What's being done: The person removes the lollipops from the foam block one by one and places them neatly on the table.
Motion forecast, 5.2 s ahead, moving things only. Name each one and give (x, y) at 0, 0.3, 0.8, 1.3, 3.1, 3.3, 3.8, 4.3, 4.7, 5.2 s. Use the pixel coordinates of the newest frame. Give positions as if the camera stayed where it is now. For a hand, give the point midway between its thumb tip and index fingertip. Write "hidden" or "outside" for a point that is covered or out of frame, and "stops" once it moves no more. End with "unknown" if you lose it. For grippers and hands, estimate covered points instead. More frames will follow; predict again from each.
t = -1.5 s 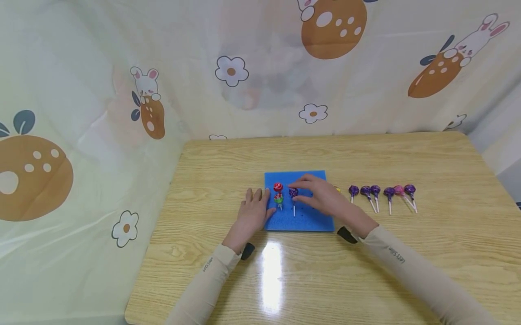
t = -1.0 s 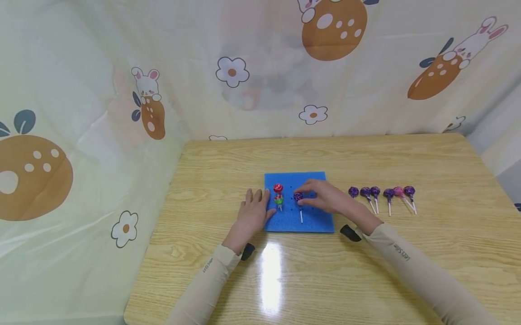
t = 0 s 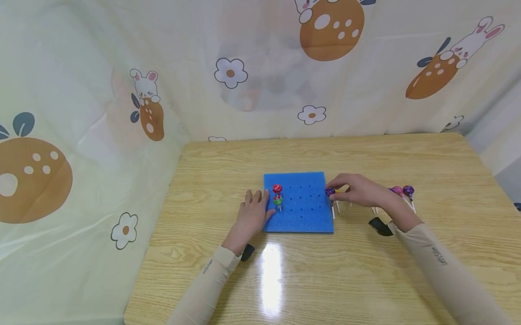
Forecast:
purple lollipop: (331, 194) (346, 191) (367, 192) (409, 186) hidden (419, 193) stops
right hand: (334, 193) (349, 190) (370, 188) (409, 185) unknown

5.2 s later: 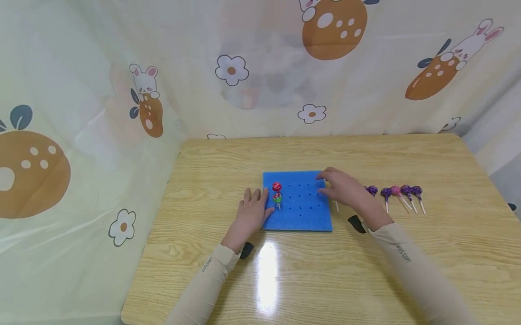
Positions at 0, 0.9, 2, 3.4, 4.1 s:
red lollipop: (277, 188) (277, 187) (289, 186) (327, 188) (360, 187)
right hand: (323, 185) (284, 187) (296, 184) (333, 187) (365, 186)

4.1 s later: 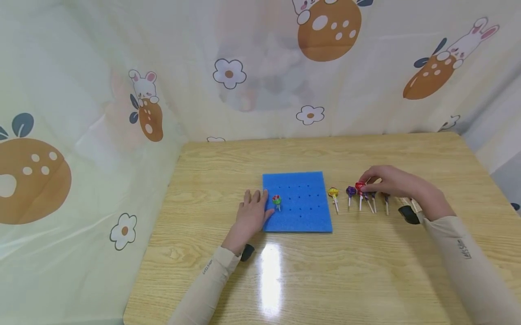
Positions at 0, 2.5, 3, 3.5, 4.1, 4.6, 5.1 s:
red lollipop: (360, 188) hidden hidden hidden (423, 189) stops

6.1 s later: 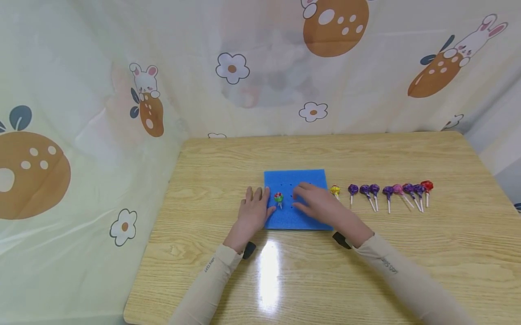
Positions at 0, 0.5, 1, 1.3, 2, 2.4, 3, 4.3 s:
green lollipop: (279, 200) (279, 199) (278, 199) (279, 197) (287, 196) (293, 196) (305, 194) hidden
right hand: (300, 202) (286, 197) (285, 197) (286, 196) (294, 195) (299, 196) (311, 194) unknown

